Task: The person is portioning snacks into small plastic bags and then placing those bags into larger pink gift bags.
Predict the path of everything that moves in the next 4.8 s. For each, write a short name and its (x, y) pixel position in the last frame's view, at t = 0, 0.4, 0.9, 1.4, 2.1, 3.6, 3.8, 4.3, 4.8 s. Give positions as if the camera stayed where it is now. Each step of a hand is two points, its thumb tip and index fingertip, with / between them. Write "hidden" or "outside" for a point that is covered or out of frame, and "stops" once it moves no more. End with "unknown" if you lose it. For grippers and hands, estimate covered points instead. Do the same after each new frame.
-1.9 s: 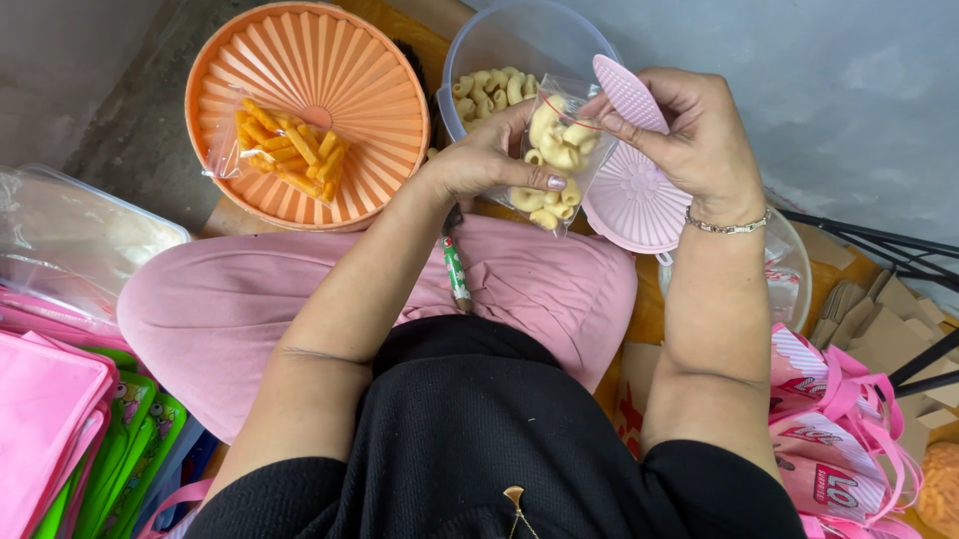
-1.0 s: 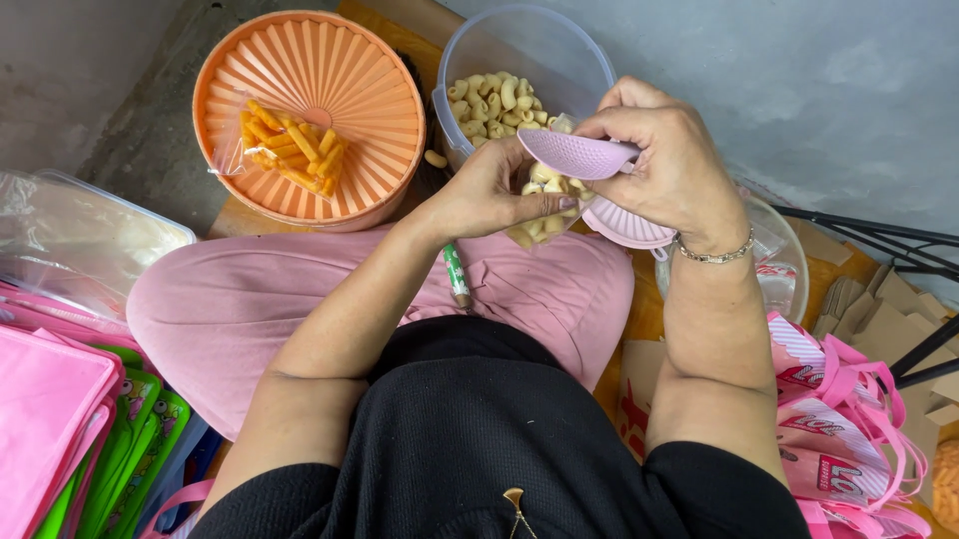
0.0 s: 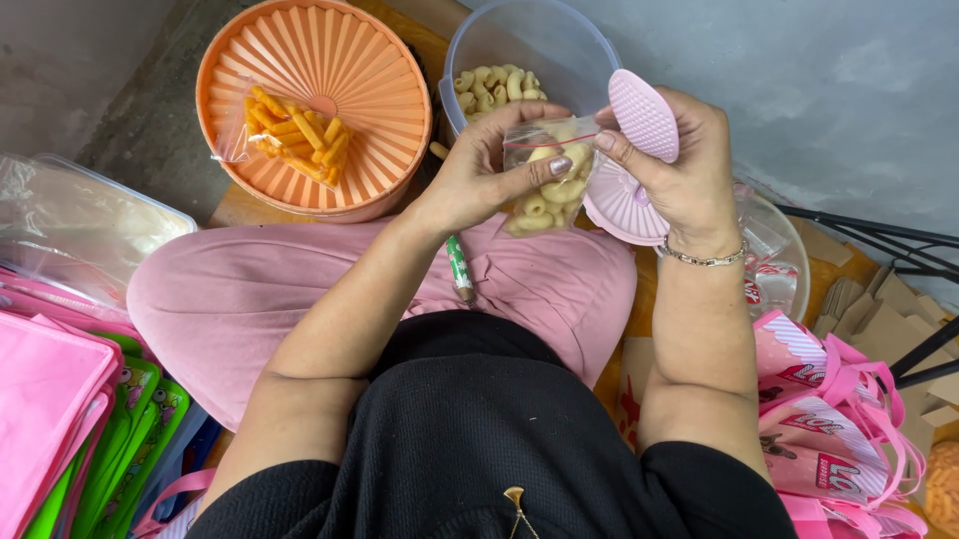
clear zip bag of macaroni snacks: (547, 180) (536, 194) (538, 197) (546, 202) (549, 204) (536, 214) (535, 222) (530, 226) (525, 228)
lilac rice paddle: (646, 123) (618, 137) (651, 153) (661, 185) (627, 206) (622, 219) (623, 227) (604, 220) (571, 222)
left hand: (560, 165)/(568, 117) (539, 158)/(558, 162) (540, 148)/(558, 144) (554, 172)/(561, 172) (545, 183)/(545, 185) (529, 195)/(520, 200) (548, 213)/(541, 211) (550, 206)/(545, 216) (535, 207)/(530, 212)
right hand: (595, 135)/(608, 117) (575, 146)/(580, 150) (589, 151)/(597, 154) (597, 177)/(603, 181) (583, 200)/(593, 197) (578, 211)/(585, 214) (577, 225)/(583, 225) (561, 217)/(572, 218) (533, 227)/(551, 214)

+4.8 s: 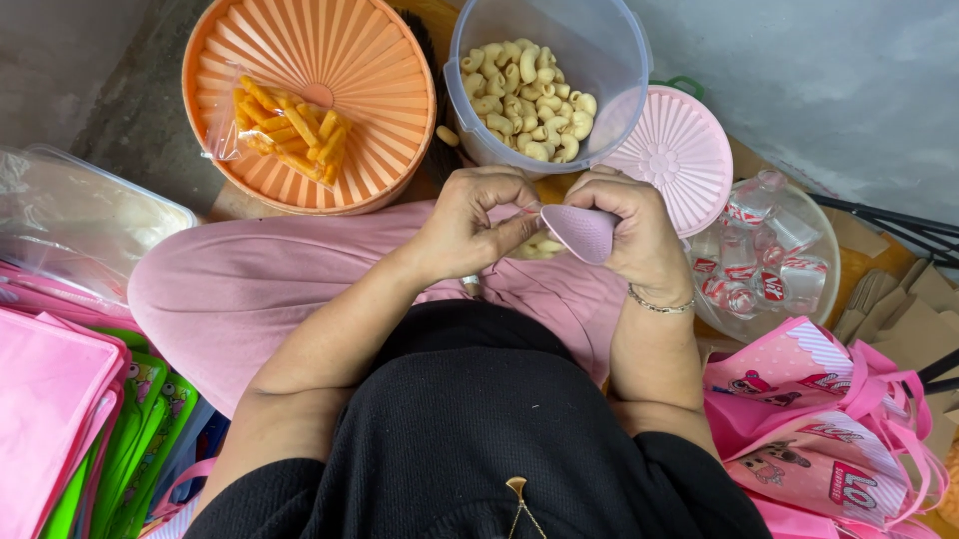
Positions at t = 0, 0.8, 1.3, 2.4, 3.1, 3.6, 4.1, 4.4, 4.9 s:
clear zip bag of macaroni snacks: (535, 240) (531, 232) (534, 224) (324, 68) (295, 69) stops
lilac rice paddle: (584, 234) (584, 230) (647, 196) (603, 203) (651, 191) (658, 182) (676, 198) (640, 210) (649, 205)
round pink ribbed lid: (661, 160) (661, 160) (661, 160) (661, 160) (661, 160) (674, 155) (679, 154) (677, 157) (685, 161)
single macaroni piece: (447, 135) (447, 135) (447, 135) (447, 135) hidden hidden hidden hidden (469, 155)
left hand: (546, 218)/(540, 223) (539, 209)/(530, 220) (556, 238)/(552, 194) (341, 58)/(256, 12) (470, 167)/(451, 121) (455, 140)/(450, 130) (453, 135)/(441, 126) (459, 123)/(440, 116) (483, 161)/(472, 149)
right hand: (544, 238)/(563, 224) (543, 233)/(562, 229) (577, 197)/(592, 211) (594, 218)/(620, 196) (635, 202)/(639, 198) (626, 190)/(628, 195) (644, 211)/(648, 212) (620, 235)/(634, 215) (637, 232)/(647, 215)

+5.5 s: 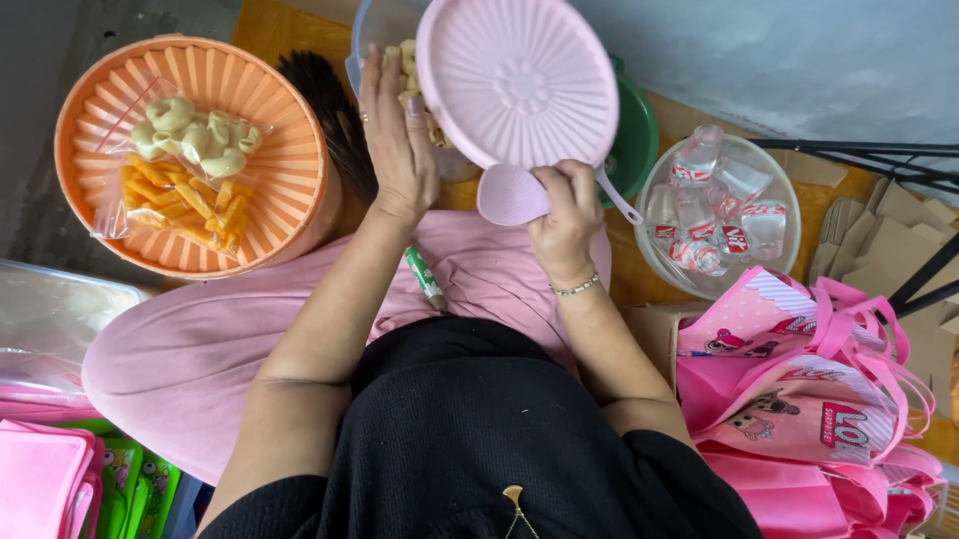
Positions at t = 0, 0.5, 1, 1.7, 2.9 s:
lilac rice paddle: (518, 196) (495, 166) (466, 170) outside (323, 179)
round pink ribbed lid: (518, 82) (476, 68) (448, 59) (445, 62) (310, 178)
left hand: (406, 104)/(388, 53) (405, 92)/(355, 46) (390, 99)/(345, 44) (491, 151)/(444, 99) (201, 338)/(198, 323)
right hand: (550, 178)/(535, 172) (548, 179)/(516, 145) (525, 183)/(496, 143) (477, 14)/outside (532, 187)/(546, 213)

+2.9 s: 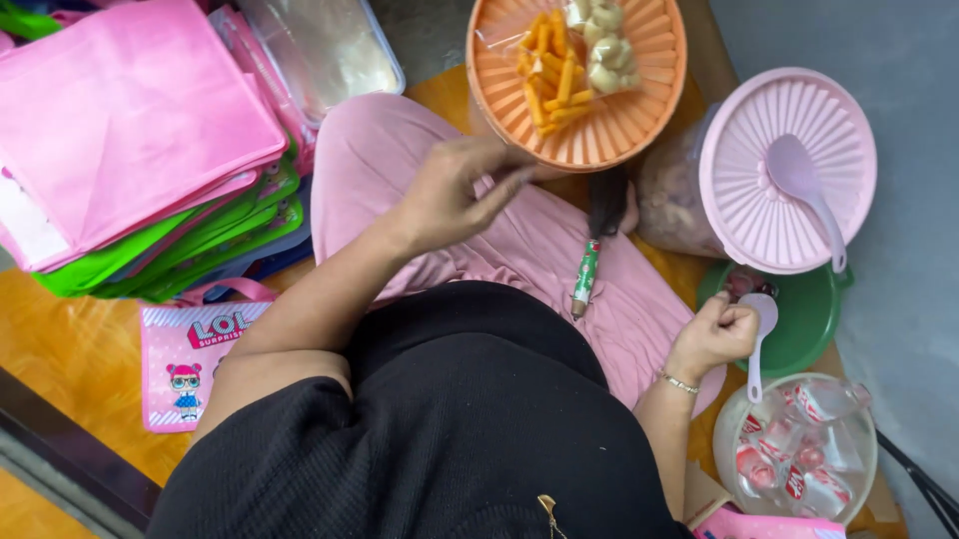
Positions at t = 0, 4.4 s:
right hand: (727, 299)/(720, 326) (645, 276)/(650, 287)

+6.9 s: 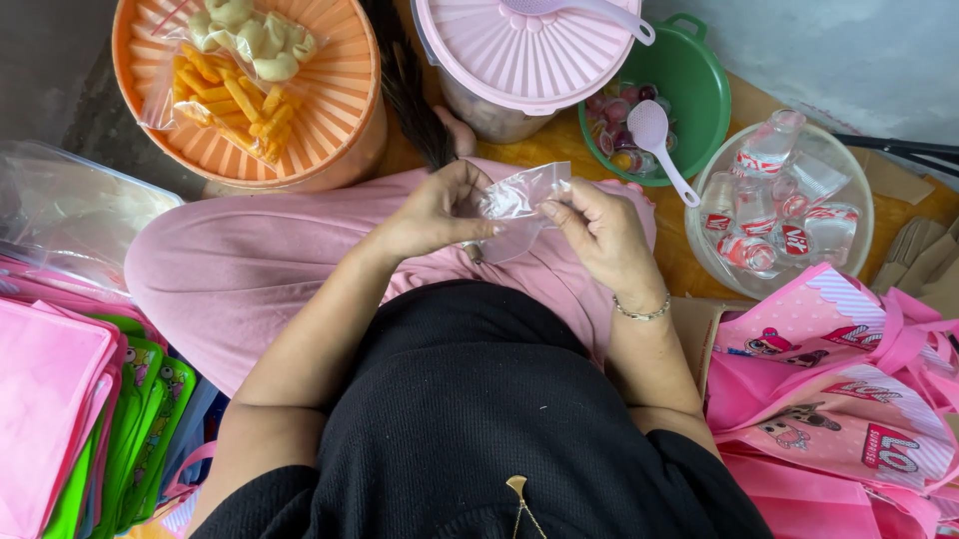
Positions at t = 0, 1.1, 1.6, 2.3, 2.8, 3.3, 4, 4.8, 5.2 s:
small clear zip bag: (521, 207) (513, 204) (511, 193) (513, 199) (518, 192) (551, 168) (558, 105) (558, 11) (540, 7)
lilac rice paddle: (652, 133) (652, 133) (684, 116) (613, 131) (627, 118) (658, 98) (731, 76) outside outside
orange jelly cup: hidden hidden hidden hidden (612, 100) (667, 81) (718, 58) outside hidden
purple jelly cup: hidden hidden hidden hidden (626, 117) (677, 101) (751, 78) outside (530, 13)
left hand: (506, 242)/(493, 198) (523, 235)/(522, 180) (518, 220)/(515, 167) (518, 224)/(516, 184) (524, 220)/(521, 181) (557, 196)/(550, 155) (576, 127)/(552, 73) (575, 61)/outside (568, 42)/outside
right hand: (543, 196)/(539, 202) (676, 127)/(677, 128) (704, 135)/(696, 136) (630, 140)/(622, 138) (651, 129)/(646, 130) (685, 120)/(678, 126) (785, 84)/(766, 91) outside outside

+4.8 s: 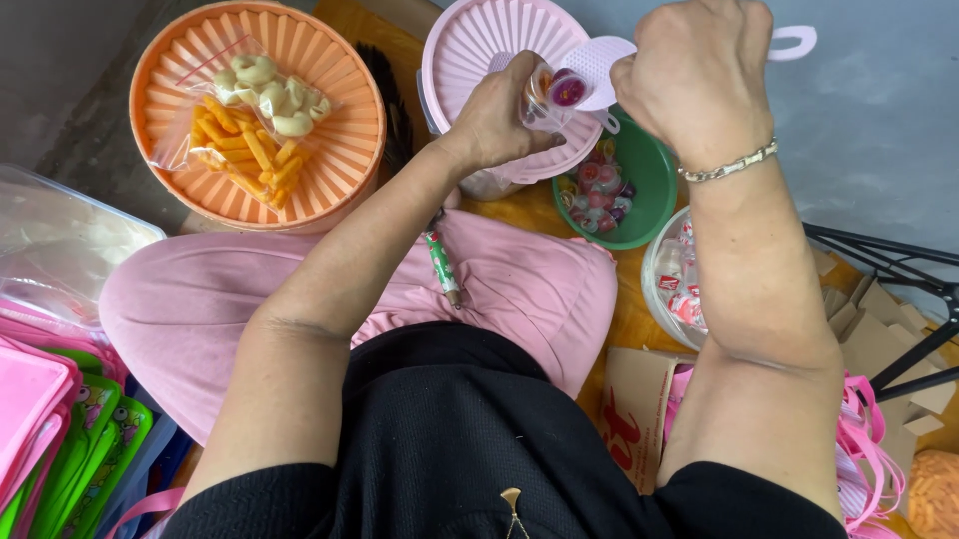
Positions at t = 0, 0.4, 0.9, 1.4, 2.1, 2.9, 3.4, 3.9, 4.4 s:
small clear zip bag: (545, 102) (532, 98) (524, 93) (524, 103) (519, 107) (523, 106) (519, 107) (527, 111) (531, 113)
lilac rice paddle: (599, 72) (643, 28) (634, 178) (590, 215) (597, 186) (620, 197) (585, 210) (586, 202) (582, 197)
purple jelly cup: (566, 90) (523, 102) (514, 112) (512, 123) (505, 125) (507, 123) (504, 126) (512, 130) (513, 131)
left hand: (558, 142)/(539, 86) (553, 128)/(538, 76) (551, 125)/(520, 49) (547, 132)/(521, 88) (547, 133)/(523, 91) (544, 130)/(528, 89) (541, 131)/(527, 94) (545, 135)/(534, 99) (547, 138)/(537, 101)
right hand: (644, 67)/(666, 79) (689, 49)/(699, 61) (660, 199)/(649, 180) (619, 226)/(608, 223) (618, 203)/(613, 194) (640, 212)/(634, 206) (613, 217)/(598, 211) (613, 208)/(602, 198) (606, 204)/(599, 195)

